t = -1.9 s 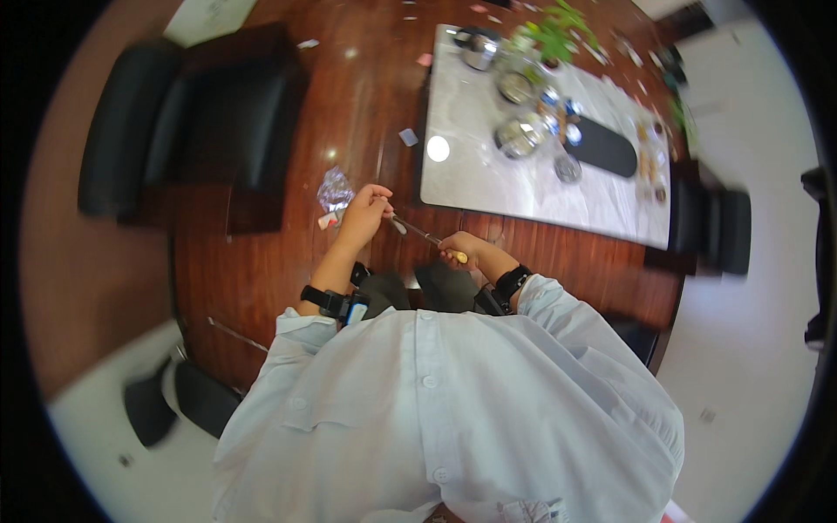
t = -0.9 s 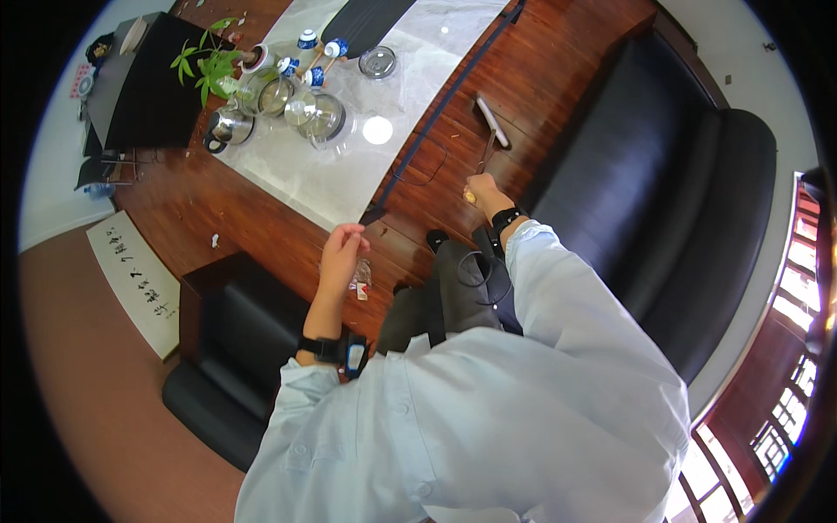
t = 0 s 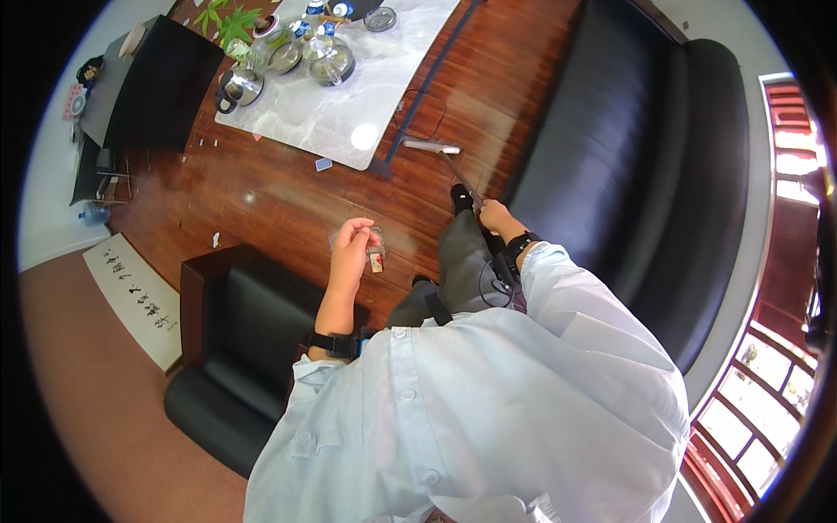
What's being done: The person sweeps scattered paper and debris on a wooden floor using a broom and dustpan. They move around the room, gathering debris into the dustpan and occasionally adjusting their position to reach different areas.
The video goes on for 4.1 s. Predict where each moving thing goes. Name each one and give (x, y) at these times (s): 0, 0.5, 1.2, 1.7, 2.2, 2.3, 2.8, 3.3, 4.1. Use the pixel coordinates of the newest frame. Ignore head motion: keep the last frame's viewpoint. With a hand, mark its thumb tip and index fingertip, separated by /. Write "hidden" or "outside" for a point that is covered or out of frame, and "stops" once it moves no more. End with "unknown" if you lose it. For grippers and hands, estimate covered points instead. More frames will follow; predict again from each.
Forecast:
broom with yellow-tipped handle: (456, 171) (511, 115) (573, 11) outside outside outside (547, 12) (540, 30) (499, 111)
left hand: (366, 228)/(371, 222) (425, 102)/(431, 99) outside outside outside outside outside outside (424, 67)/(429, 63)
right hand: (483, 210)/(482, 213) (520, 149)/(523, 149) (585, 35)/(587, 36) outside outside outside (560, 35)/(560, 39) (558, 53)/(556, 57) (536, 139)/(531, 144)

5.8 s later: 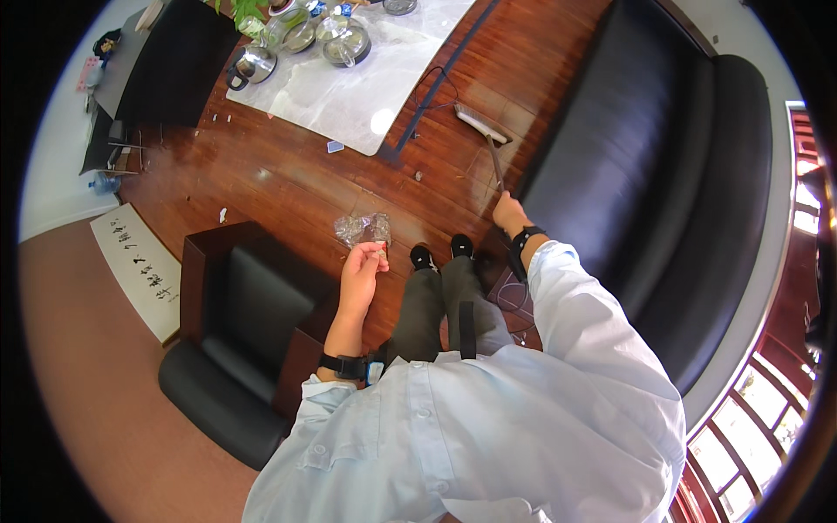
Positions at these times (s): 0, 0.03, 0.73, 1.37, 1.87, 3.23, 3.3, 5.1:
broom with yellow-tipped handle: (494, 160) (493, 164) (435, 247) (422, 323) (477, 421) (531, 415) (534, 411) (381, 307)
long flattened white carton: hidden hidden hidden (556, 346) (556, 346) (556, 346) (556, 346) (409, 254)
small white paper piece: hidden hidden hidden (515, 296) (515, 296) (515, 296) (515, 296) (368, 297)
left hand: (376, 254)/(380, 249) (374, 256)/(379, 250) (309, 285)/(315, 279) (387, 330)/(394, 327) (465, 416)/(470, 414) (509, 400)/(513, 399) (492, 405)/(496, 403) (299, 373)/(305, 370)
right hand: (502, 202)/(504, 202) (500, 210)/(501, 209) (454, 293)/(456, 285) (430, 364)/(430, 356) (459, 444)/(461, 438) (508, 436)/(513, 430) (512, 424)/(515, 419) (371, 329)/(367, 330)

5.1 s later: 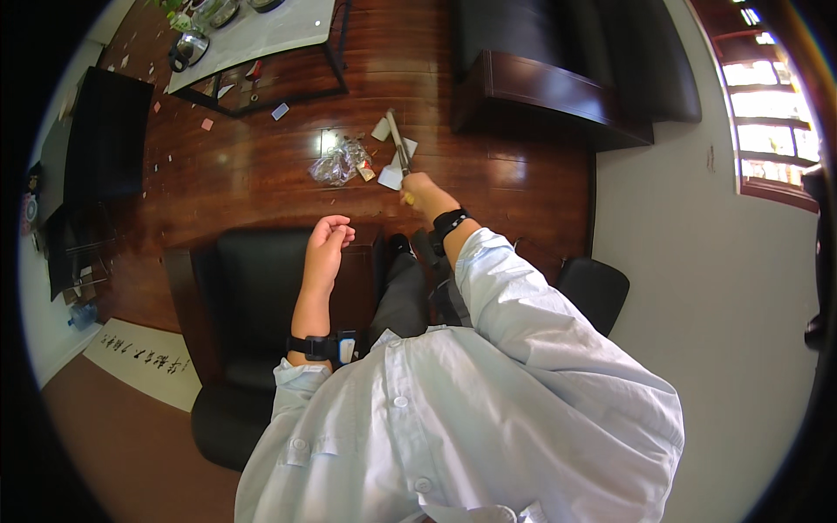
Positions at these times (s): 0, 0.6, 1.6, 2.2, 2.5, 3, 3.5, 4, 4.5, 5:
broom with yellow-tipped handle: (399, 146) (518, 212) (571, 233) (588, 224) (547, 232) (477, 192) (536, 276) (498, 221) (522, 264) (503, 314)
left hand: (342, 227)/(348, 221) (435, 177)/(443, 175) (634, 176)/(634, 178) (667, 228)/(666, 233) (630, 285)/(625, 288) (597, 276)/(589, 279) (604, 327)/(596, 329) (579, 341)/(572, 340) (589, 363)/(582, 364) (591, 348)/(585, 349)
right hand: (401, 180)/(398, 184) (528, 250)/(530, 244) (552, 250)/(550, 248) (569, 230)/(566, 230) (513, 228)/(513, 227) (464, 159)/(460, 154) (528, 255)/(529, 251) (500, 170)/(503, 173) (527, 219)/(529, 216) (499, 289)/(499, 290)

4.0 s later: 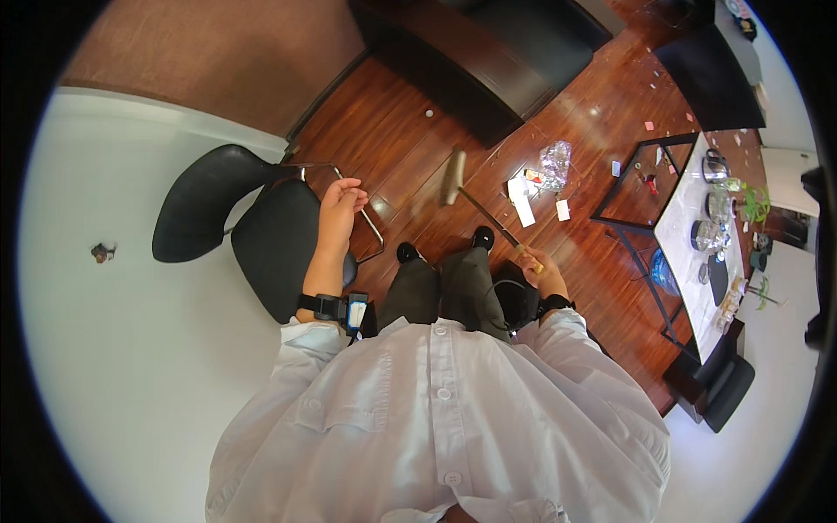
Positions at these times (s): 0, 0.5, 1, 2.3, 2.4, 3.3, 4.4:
broom with yellow-tipped handle: (487, 214) (451, 201) (395, 158) (392, 167) (378, 162) (500, 208) (636, 146)
left hand: (353, 190)/(359, 183) (312, 185)/(318, 177) (323, 202)/(326, 195) (326, 208)/(330, 201) (318, 222)/(320, 216) (429, 156)/(434, 150) (610, 115)/(610, 113)
right hand: (529, 246)/(524, 247) (491, 232)/(492, 236) (421, 172)/(420, 172) (407, 188)/(409, 190) (395, 180)/(396, 183) (524, 245)/(521, 249) (642, 167)/(643, 168)

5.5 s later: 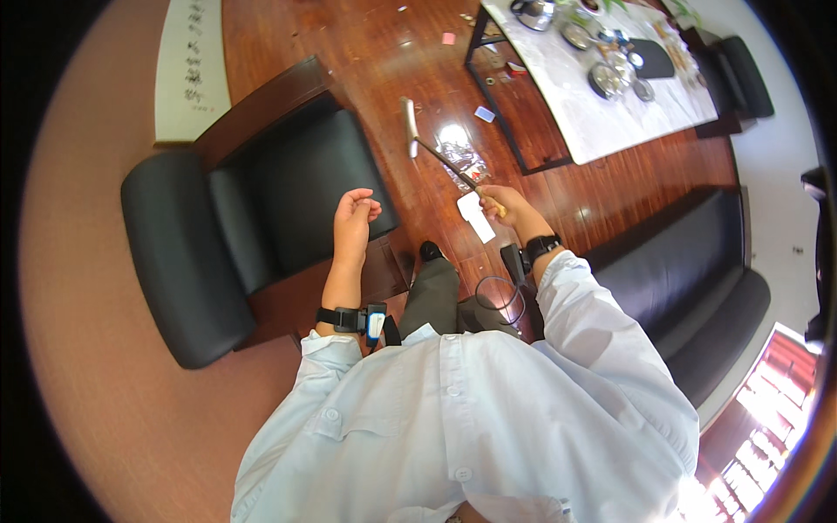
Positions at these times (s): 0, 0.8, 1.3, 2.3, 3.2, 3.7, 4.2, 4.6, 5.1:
broom with yellow-tipped handle: (445, 162) (515, 307) (465, 178) (533, 182) (517, 266) (483, 196) (481, 127) (500, 146) (456, 61)
long flattened white carton: (476, 217) (476, 217) (467, 192) (417, 113) stops
left hand: (365, 200)/(370, 193) (447, 237)/(453, 232) (363, 172)/(368, 167) (450, 128)/(454, 124) (568, 135)/(571, 140) (544, 87)/(549, 92) (508, 38)/(513, 42) (480, 14)/(485, 16) (429, 7)/(434, 8)
right hand: (481, 189)/(482, 191) (502, 307)/(504, 308) (430, 186)/(429, 184) (547, 213)/(549, 215) (481, 270)/(484, 273) (444, 180)/(438, 181) (459, 147)/(465, 153) (475, 137)/(469, 138) (444, 80)/(447, 82)

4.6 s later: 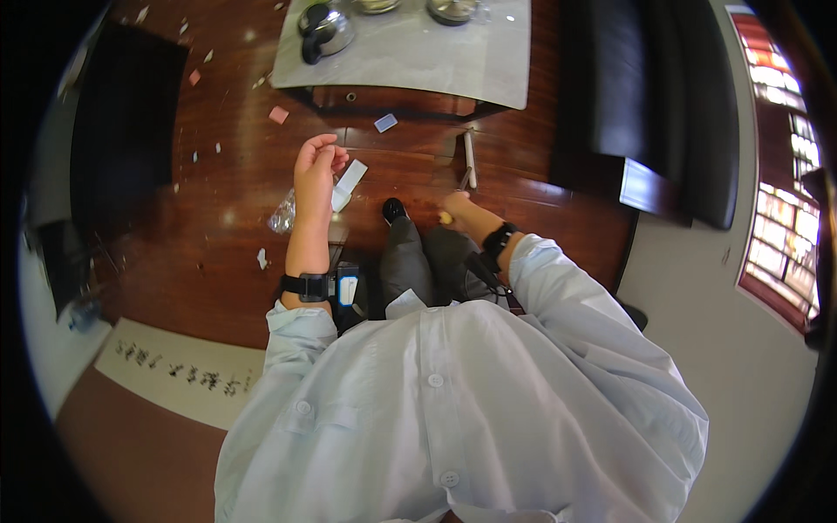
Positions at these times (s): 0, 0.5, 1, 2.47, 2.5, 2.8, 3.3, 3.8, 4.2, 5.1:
broom with yellow-tipped handle: (466, 178) (350, 169) (417, 143) (404, 124) (403, 126) (351, 145) (366, 128) (340, 119) (323, 128) (390, 186)
left hand: (330, 146)/(334, 138) (286, 196)/(288, 188) (297, 177)/(300, 168) (312, 227)/(311, 220) (313, 227)/(312, 221) (305, 226)/(304, 220) (311, 223)/(311, 217) (310, 212)/(311, 207) (307, 213)/(308, 208) (280, 229)/(283, 221)
right hand: (444, 197)/(440, 200) (371, 198)/(374, 195) (453, 173)/(456, 170) (412, 132)/(413, 132) (407, 130)/(407, 131) (358, 163)/(361, 160) (393, 151)/(393, 148) (352, 130)/(353, 128) (359, 128)/(355, 129) (407, 197)/(411, 196)

